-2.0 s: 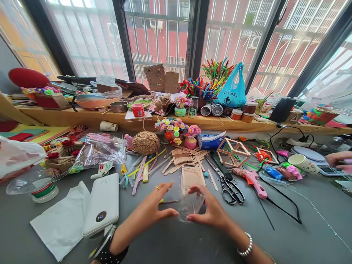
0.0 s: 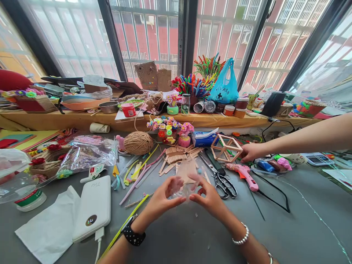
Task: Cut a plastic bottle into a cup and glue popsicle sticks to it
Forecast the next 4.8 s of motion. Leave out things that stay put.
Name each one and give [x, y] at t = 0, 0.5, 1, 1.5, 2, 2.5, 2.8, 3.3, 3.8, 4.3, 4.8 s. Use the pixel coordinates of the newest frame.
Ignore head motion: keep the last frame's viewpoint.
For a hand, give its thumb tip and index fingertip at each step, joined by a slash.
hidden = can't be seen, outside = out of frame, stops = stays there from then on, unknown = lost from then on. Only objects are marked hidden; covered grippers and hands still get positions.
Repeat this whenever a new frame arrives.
clear plastic cup cut from a bottle: [186, 180] [159, 161] [174, 169] [159, 166] [160, 165] [167, 162] [174, 159] [174, 160] [175, 160] [177, 162] [173, 161]
wooden popsicle stick: hidden hidden hidden hidden [195, 162] [193, 159] [185, 163] [182, 164] [183, 165] [182, 164] [178, 165]
left hand: [184, 197]/[182, 179] [163, 175]/[162, 166] [175, 187]/[173, 174] [163, 176]/[162, 169] [163, 176]/[163, 169] [170, 169]/[168, 165] [179, 166]/[174, 163] [180, 170]/[174, 165] [181, 170]/[174, 164] [183, 172]/[174, 164] [180, 171]/[173, 166]
right hand: [188, 195]/[189, 175] [215, 182]/[215, 182] [185, 183]/[185, 174] [200, 173]/[199, 173] [199, 164]/[196, 164] [195, 165]/[195, 167] [187, 172]/[190, 173] [184, 174]/[187, 175] [185, 175]/[186, 178] [185, 175]/[187, 177] [181, 179]/[185, 179]

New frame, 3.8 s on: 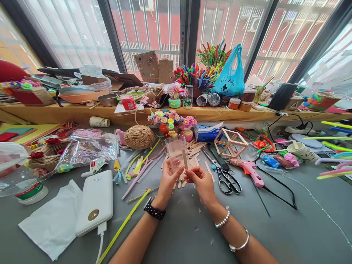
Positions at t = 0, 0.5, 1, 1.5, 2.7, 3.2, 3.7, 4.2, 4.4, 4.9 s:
clear plastic cup cut from a bottle: [177, 155] [179, 157] [175, 156] [166, 152] [166, 164] stops
wooden popsicle stick: [185, 161] [185, 159] [180, 160] [191, 161] [183, 191] [183, 196] [187, 182] stops
left hand: [183, 166]/[176, 159] [185, 168]/[176, 159] [182, 166]/[175, 161] [172, 163]/[164, 158] [181, 182]/[182, 185] [191, 183]/[189, 183] [187, 184]/[192, 184] [188, 183]/[193, 186] [188, 182]/[192, 186] [186, 186]/[192, 184]
right hand: [187, 170]/[188, 173] [188, 170]/[189, 172] [183, 174]/[187, 174] [187, 171]/[190, 173] [189, 179]/[182, 170] [194, 181]/[189, 170] [190, 182]/[187, 175] [189, 183]/[185, 176] stops

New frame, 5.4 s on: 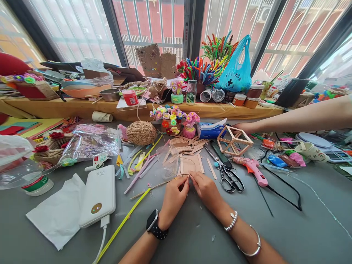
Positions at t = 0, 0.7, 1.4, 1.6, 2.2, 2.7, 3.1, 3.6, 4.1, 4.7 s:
left hand: [189, 180]/[195, 178] [188, 182]/[193, 177] [191, 182]/[197, 178] [190, 182]/[196, 177] [191, 185]/[196, 185] [191, 185]/[197, 184] [192, 184]/[198, 186] [191, 184]/[197, 183] [193, 183]/[199, 181] [190, 185]/[196, 179]
right hand: [192, 178]/[187, 173] [191, 179]/[188, 174] [193, 177]/[190, 176] [194, 178]/[188, 172] [195, 180]/[192, 179] [193, 181]/[191, 181] [193, 180]/[193, 184] [195, 180]/[190, 178] stops

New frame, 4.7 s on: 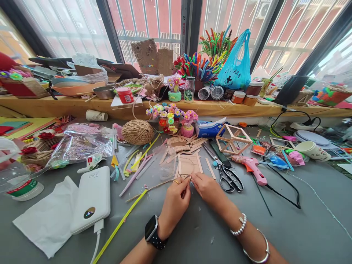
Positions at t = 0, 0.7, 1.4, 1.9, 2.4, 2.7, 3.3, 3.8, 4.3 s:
left hand: [188, 186]/[195, 180] [190, 184]/[195, 180] [187, 180]/[192, 177] [187, 181]/[192, 176] [191, 189]/[196, 180] [189, 186]/[195, 185] [188, 186]/[192, 193] stops
right hand: [193, 181]/[189, 179] [193, 178]/[192, 182] [204, 167]/[199, 167] [193, 179]/[189, 175] [194, 178]/[193, 184] [196, 176]/[194, 181] [193, 175]/[193, 176] [195, 175]/[192, 180] [194, 173]/[190, 173]

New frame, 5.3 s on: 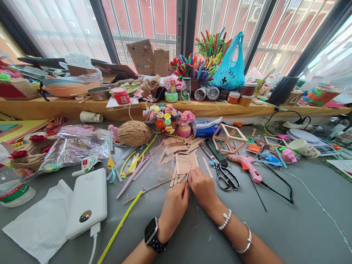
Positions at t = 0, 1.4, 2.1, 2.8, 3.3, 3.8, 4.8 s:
wooden popsicle stick: [187, 177] [191, 173] [189, 178] [190, 178] [176, 182] [179, 182] [180, 179]
left hand: [187, 185]/[191, 190] [186, 177]/[192, 175] [193, 183]/[197, 180] [189, 180]/[193, 180] [185, 178]/[189, 179] [185, 178]/[186, 180] [188, 182]/[187, 180]
right hand: [193, 174]/[191, 178] [201, 170]/[197, 170] [194, 171]/[192, 177] [198, 172]/[198, 178] [191, 182]/[198, 190] [200, 169]/[198, 172] [193, 182]/[187, 186]

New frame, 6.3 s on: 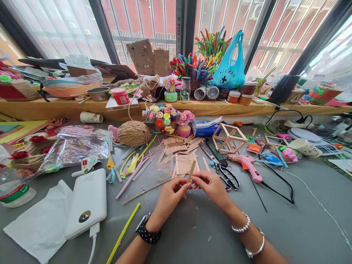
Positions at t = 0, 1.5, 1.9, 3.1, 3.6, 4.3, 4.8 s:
wooden popsicle stick: [191, 172] [190, 169] [196, 174] hidden [193, 180] [193, 180] [185, 166]
yellow pipe cleaner: [124, 232] [124, 232] [124, 232] [124, 232] [118, 252] [121, 150] [135, 165]
right hand: [191, 178]/[189, 181] [202, 169]/[201, 177] [199, 168]/[195, 168] [153, 204]/[155, 206] [103, 231]/[101, 216] [135, 166]/[129, 167] [188, 171]/[192, 173]

